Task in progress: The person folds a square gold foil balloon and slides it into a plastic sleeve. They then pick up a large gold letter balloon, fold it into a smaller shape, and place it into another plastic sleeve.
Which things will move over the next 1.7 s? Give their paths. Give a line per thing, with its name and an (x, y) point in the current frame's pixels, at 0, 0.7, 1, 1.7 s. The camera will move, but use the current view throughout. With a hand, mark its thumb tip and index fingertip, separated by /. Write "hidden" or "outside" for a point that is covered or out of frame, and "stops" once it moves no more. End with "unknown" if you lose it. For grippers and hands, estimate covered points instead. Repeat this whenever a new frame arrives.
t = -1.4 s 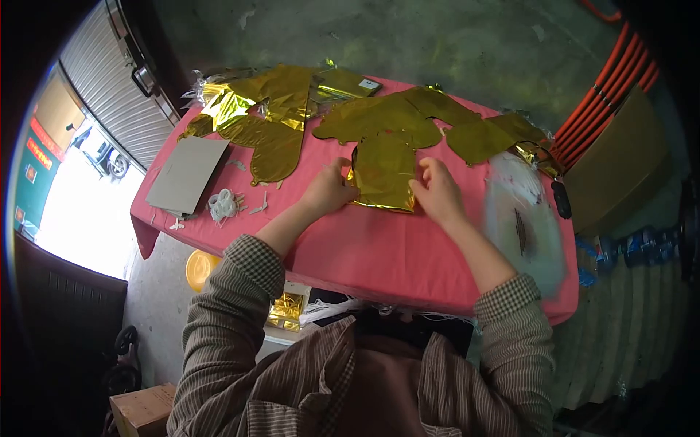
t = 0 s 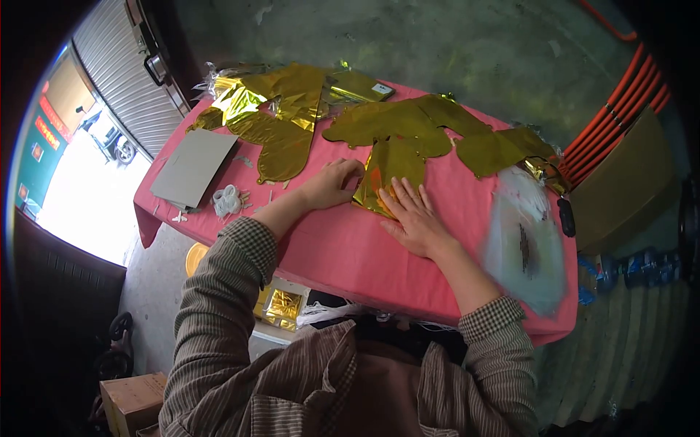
left hand: (352, 185)/(362, 174) (358, 178)/(366, 161) (366, 186)/(368, 155) (356, 192)/(349, 194)

